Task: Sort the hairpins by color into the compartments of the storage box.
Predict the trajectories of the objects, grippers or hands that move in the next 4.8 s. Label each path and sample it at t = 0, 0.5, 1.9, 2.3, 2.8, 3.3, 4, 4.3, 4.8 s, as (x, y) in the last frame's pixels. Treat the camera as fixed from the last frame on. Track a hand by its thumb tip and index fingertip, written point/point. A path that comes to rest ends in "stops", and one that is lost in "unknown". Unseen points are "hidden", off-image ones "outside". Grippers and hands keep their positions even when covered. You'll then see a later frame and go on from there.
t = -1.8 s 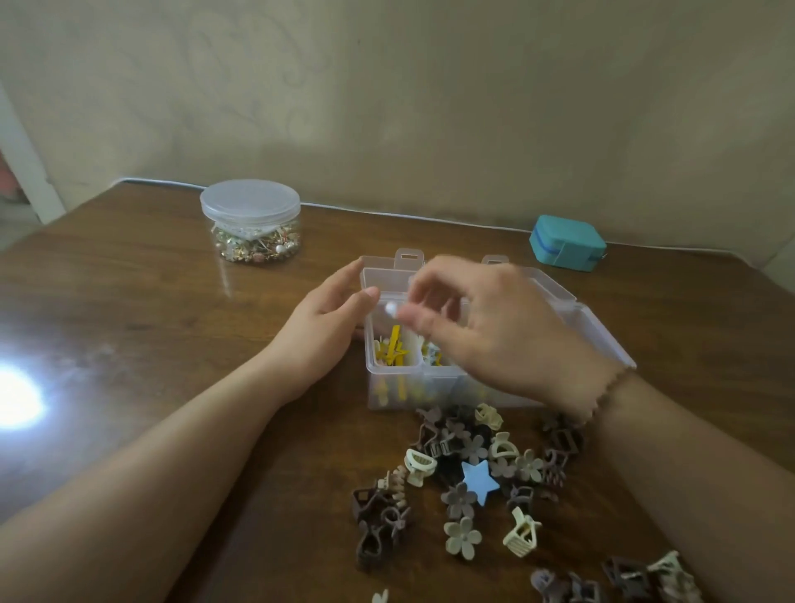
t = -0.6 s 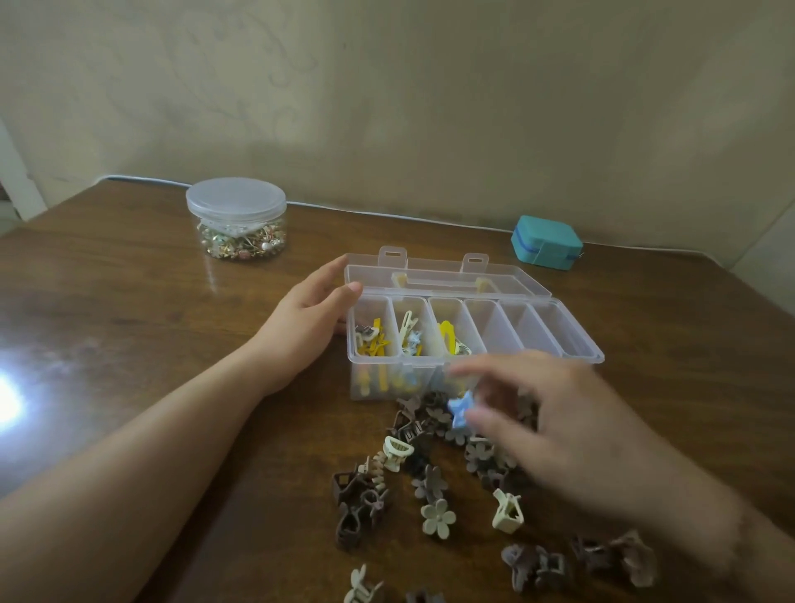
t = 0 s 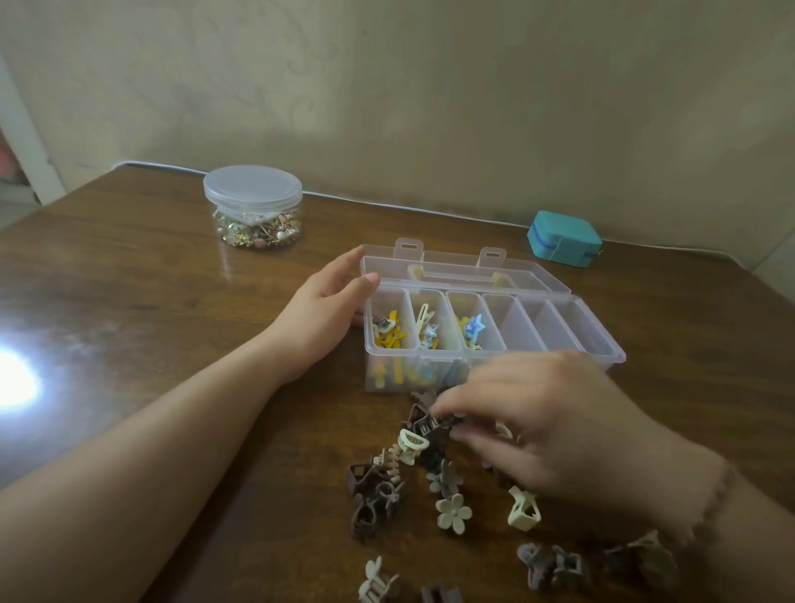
clear compartment storage box: (482, 327) (484, 327) (482, 332) (483, 327) (459, 326) stops
long cream hairpin: hidden hidden (417, 287) (385, 331) hidden hidden hidden hidden hidden
cream square claw clip: (523, 510) (523, 510) (523, 510) (523, 510) (543, 502) (506, 326) hidden hidden hidden
small cream flower clip: (485, 398) (485, 398) (485, 398) (485, 398) (485, 398) (485, 398) (490, 407) (510, 344) hidden
left hand: (374, 273)/(366, 240) (374, 273)/(365, 240) (375, 275)/(371, 242) (372, 291)/(383, 248) (356, 291)/(356, 235) (350, 290)/(352, 243) stops
right hand: (452, 437)/(433, 417) (454, 483)/(420, 465) (434, 299)/(440, 295) (547, 438)/(519, 412) (540, 494)/(524, 483) (509, 312)/(501, 294) (484, 448)/(482, 420) (513, 358)/(503, 342) (491, 435)/(473, 421)

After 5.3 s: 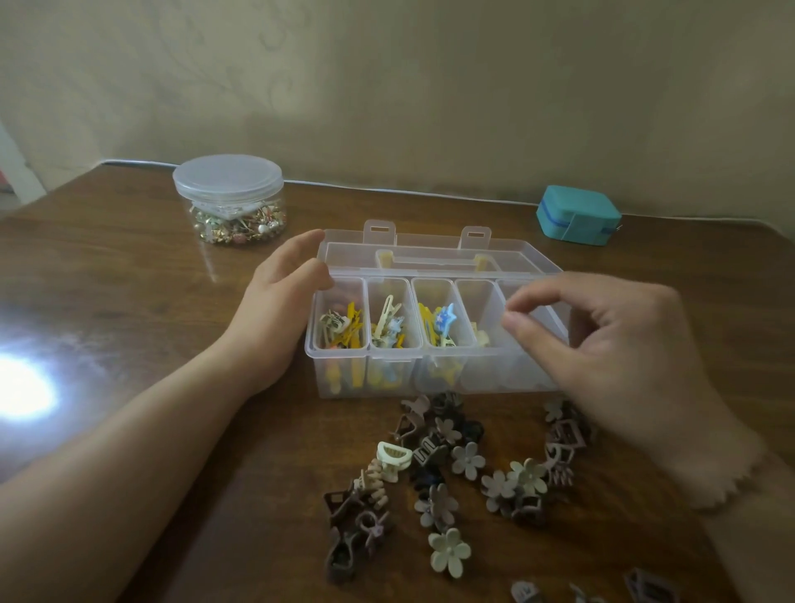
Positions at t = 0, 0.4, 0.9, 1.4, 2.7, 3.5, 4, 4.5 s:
small black claw clip: (472, 430) (468, 435) (494, 321) hidden hidden hidden hidden hidden
dark gray claw clip: (447, 405) (447, 405) (447, 405) hidden (480, 369) hidden hidden hidden
small brown flower clip: (446, 431) (446, 431) (446, 431) (446, 431) (446, 431) (482, 357) (505, 310) hidden
right hand: (495, 318)/(494, 306) (470, 456)/(449, 428) (478, 339)/(477, 312) (454, 488)/(418, 492) (490, 389)/(467, 351) (485, 430)/(423, 421) (517, 326)/(512, 309) (421, 456)/(417, 428)

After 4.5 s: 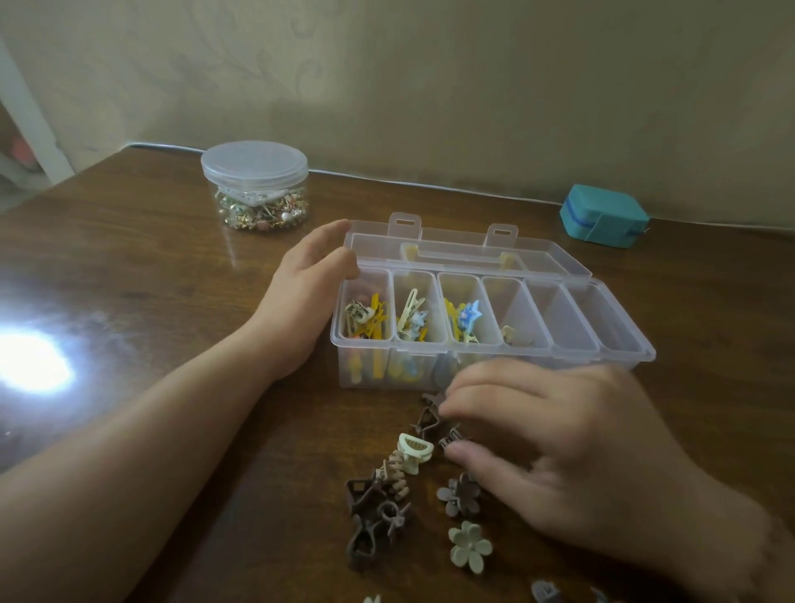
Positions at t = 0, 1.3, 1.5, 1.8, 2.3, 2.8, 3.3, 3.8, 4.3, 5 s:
clear compartment storage box: (482, 315) (482, 315) (483, 315) (482, 315) (485, 314) (483, 314) (484, 314) (483, 315) (483, 315) (450, 307)
gray flower clip: hidden (530, 295) (510, 329) (510, 329) (510, 329) hidden hidden hidden hidden hidden
small mauve claw clip: (434, 400) (434, 400) (434, 400) (435, 397) (529, 269) hidden hidden hidden hidden hidden
dark brown triangular claw clip: (427, 421) (427, 421) (427, 421) (427, 421) (427, 421) (427, 443) (496, 303) (498, 301) hidden hidden
gray-brown flower clip: (458, 495) (458, 495) (458, 495) (458, 495) (458, 495) (458, 495) (458, 495) (458, 495) (485, 461) (526, 479)
large pale green flower clip: (470, 546) (470, 546) (470, 546) (470, 546) (470, 546) (470, 546) (470, 546) (470, 546) (493, 510) (502, 512)
left hand: (348, 266)/(355, 218) (351, 269)/(358, 219) (351, 267)/(356, 220) (350, 267)/(356, 221) (352, 266)/(359, 220) (352, 268)/(358, 218) (351, 268)/(356, 220) (352, 267)/(359, 218) (350, 273)/(361, 220) (336, 249)/(354, 196)
right hand: (446, 449)/(443, 422) (536, 294)/(535, 281) (529, 317)/(522, 302) (461, 425)/(416, 408) (537, 288)/(531, 261) (442, 455)/(414, 439) (499, 334)/(489, 310) (464, 480)/(427, 471) (478, 469)/(480, 461) (541, 483)/(507, 460)

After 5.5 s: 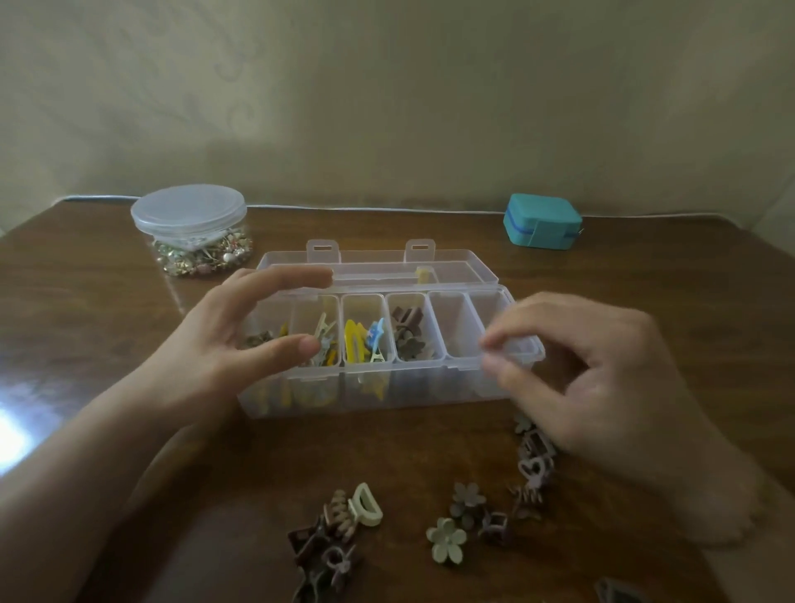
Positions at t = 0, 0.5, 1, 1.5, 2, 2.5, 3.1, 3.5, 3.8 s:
gray-brown flower clip: (467, 502) (466, 410) hidden hidden hidden hidden hidden hidden hidden
large pale green flower clip: (446, 540) (446, 540) (446, 540) (470, 361) (446, 354) hidden hidden hidden hidden
small gray-brown claw clip: hidden hidden hidden hidden (563, 418) (566, 412) (473, 360) hidden hidden
small dark brown claw clip: hidden hidden hidden hidden (561, 437) (561, 437) (561, 437) (561, 437) (595, 331)
left hand: (318, 347)/(336, 277) (323, 384)/(334, 278) (324, 387)/(335, 276) (319, 390)/(336, 277) (317, 390)/(337, 278) (317, 388)/(334, 277) (332, 395)/(354, 285) stops
right hand: (476, 365)/(465, 352) (474, 430)/(439, 386) (433, 595)/(420, 538) (490, 367)/(468, 323) (540, 374)/(534, 384) (560, 413)/(539, 409) (488, 336)/(481, 326) (582, 466)/(543, 424) (575, 350)/(569, 337)

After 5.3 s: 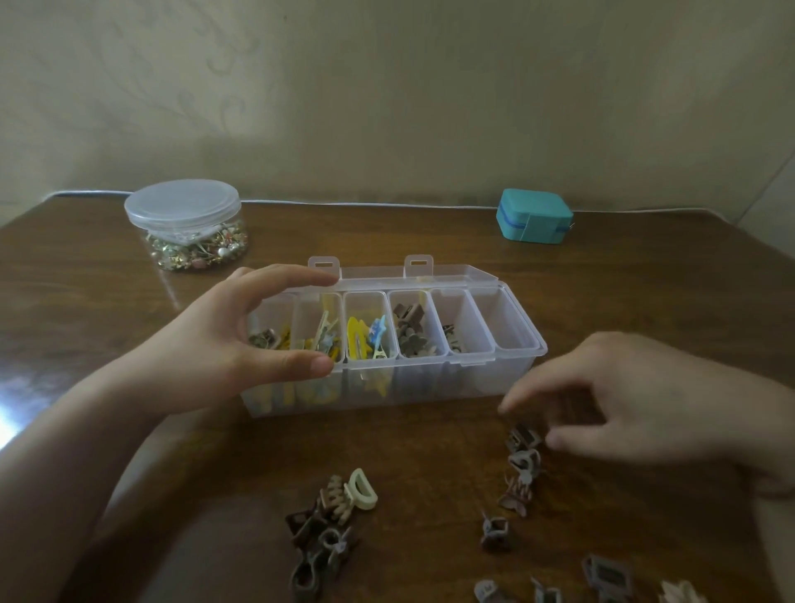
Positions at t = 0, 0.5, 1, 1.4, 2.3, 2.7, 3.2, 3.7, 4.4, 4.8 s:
brown rectangular claw clip: (523, 439) (469, 321) (457, 333) hidden hidden hidden hidden hidden hidden hidden
gray heart claw clip: (524, 464) (524, 464) (530, 454) (459, 337) hidden hidden hidden hidden hidden hidden
small gray square claw clip: (494, 531) (494, 531) (494, 531) (494, 531) (494, 531) (501, 483) (465, 352) stops
gray rounded claw clip: (489, 592) (489, 592) (489, 592) (489, 592) (489, 592) (489, 592) (489, 592) (538, 337) hidden hidden
gray open-frame claw clip: (547, 593) (547, 593) (547, 593) (547, 593) (547, 593) (547, 593) (547, 593) (547, 593) (524, 523) hidden
left hand: (332, 374)/(342, 274) (335, 377)/(352, 279) (332, 380)/(347, 279) (331, 379)/(352, 279) (330, 378)/(351, 280) (333, 377)/(349, 280) (333, 375)/(351, 282) (329, 378)/(350, 280) (331, 378)/(348, 280) (314, 381)/(334, 280)
right hand: (535, 449)/(490, 426) (480, 322)/(468, 257) (533, 484)/(491, 445) (493, 306)/(488, 272) (494, 362)/(488, 344) (502, 502)/(475, 466) (473, 447)/(459, 424) (530, 393)/(512, 352) (536, 552)/(478, 495) (554, 362)/(547, 323)

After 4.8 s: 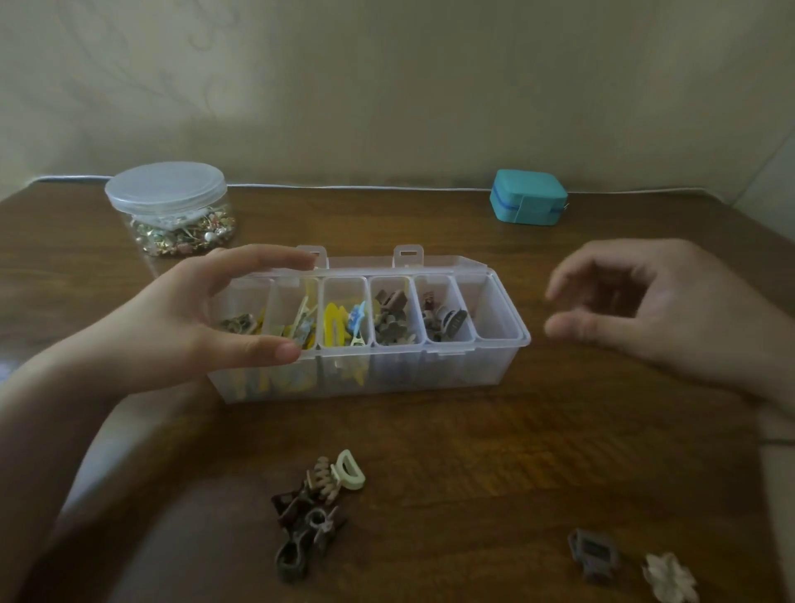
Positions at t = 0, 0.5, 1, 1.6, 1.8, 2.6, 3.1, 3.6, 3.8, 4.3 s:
clear compartment storage box: (369, 329) (345, 327) (357, 335) (365, 344) stops
gray rectangular claw clip: (594, 553) (530, 411) hidden hidden hidden hidden hidden hidden hidden hidden
beige ruffled flower clip: (670, 577) (670, 577) (670, 577) (534, 388) (492, 328) hidden hidden hidden hidden hidden
beige claw clip: hidden hidden hidden outside outside outside (337, 533) hidden hidden hidden
cream half-moon claw clip: (348, 470) (348, 470) (348, 470) (348, 470) (348, 470) (348, 470) (348, 470) (348, 470) (347, 465) (480, 342)
left hand: (297, 362)/(319, 260) (265, 367)/(300, 257) (275, 371)/(311, 261) (287, 382)/(327, 268) (287, 376)/(321, 269) stops
right hand: (540, 337)/(535, 300) (505, 456)/(486, 416) (616, 317)/(586, 293) (528, 295)/(533, 300) (485, 309)/(496, 287) (493, 301)/(496, 274) (314, 557)/(328, 518) (382, 429)/(365, 374) (327, 494)/(289, 431) (490, 308)/(487, 270)

